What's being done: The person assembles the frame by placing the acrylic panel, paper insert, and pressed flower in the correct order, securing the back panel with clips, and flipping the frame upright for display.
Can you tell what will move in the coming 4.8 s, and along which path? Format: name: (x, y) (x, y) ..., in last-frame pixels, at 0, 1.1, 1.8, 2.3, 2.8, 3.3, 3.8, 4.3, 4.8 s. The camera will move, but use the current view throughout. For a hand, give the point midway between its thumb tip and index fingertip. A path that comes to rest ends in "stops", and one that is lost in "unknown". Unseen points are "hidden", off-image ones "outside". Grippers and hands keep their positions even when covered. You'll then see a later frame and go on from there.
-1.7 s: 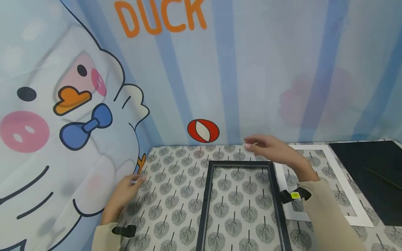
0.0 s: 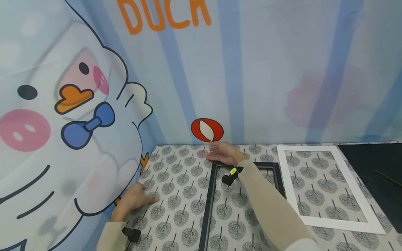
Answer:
clear acrylic panel: (174, 193) (173, 192) (177, 186) (196, 186) (215, 192) (236, 201) (247, 212) stops
left hand: (155, 188) (149, 182) (152, 174) (168, 179) (185, 185) (202, 200) (213, 216) (212, 218) (211, 220)
right hand: (209, 143) (200, 145) (208, 137) (225, 138) (245, 143) (267, 156) (274, 169) (272, 173) (270, 176)

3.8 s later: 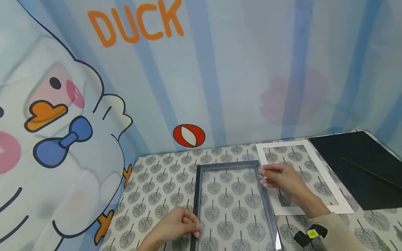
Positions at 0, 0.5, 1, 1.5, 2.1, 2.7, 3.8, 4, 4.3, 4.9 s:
right hand: (255, 166) (254, 170) (252, 174) (252, 175) (251, 175) (252, 177) (248, 182) stops

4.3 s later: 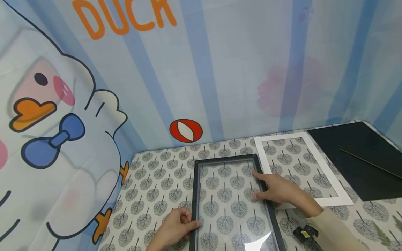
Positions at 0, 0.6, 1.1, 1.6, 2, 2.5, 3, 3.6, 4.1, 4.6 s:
left hand: (197, 215) (197, 215) (199, 204) (216, 170) (226, 147) (238, 139) (246, 139) (248, 139) (250, 140) (255, 145)
right hand: (247, 179) (247, 180) (255, 170) (274, 161) (300, 165) (326, 172) (339, 177) (331, 181) (329, 185) (328, 184)

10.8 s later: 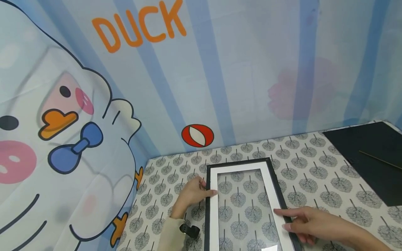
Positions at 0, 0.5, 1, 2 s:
right hand: (273, 211) (273, 211) (272, 210) (299, 191)

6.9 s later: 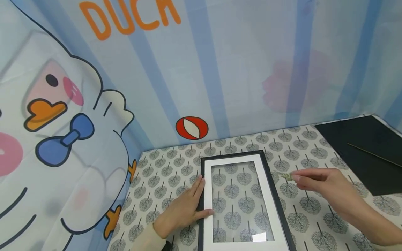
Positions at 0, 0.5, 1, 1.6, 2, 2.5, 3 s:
small green pressed sprig: (286, 176) (263, 180) (245, 179) (233, 174) (225, 176) (226, 184) (226, 186)
right hand: (285, 173) (262, 174) (244, 173) (232, 168) (226, 170) (226, 176) (225, 180)

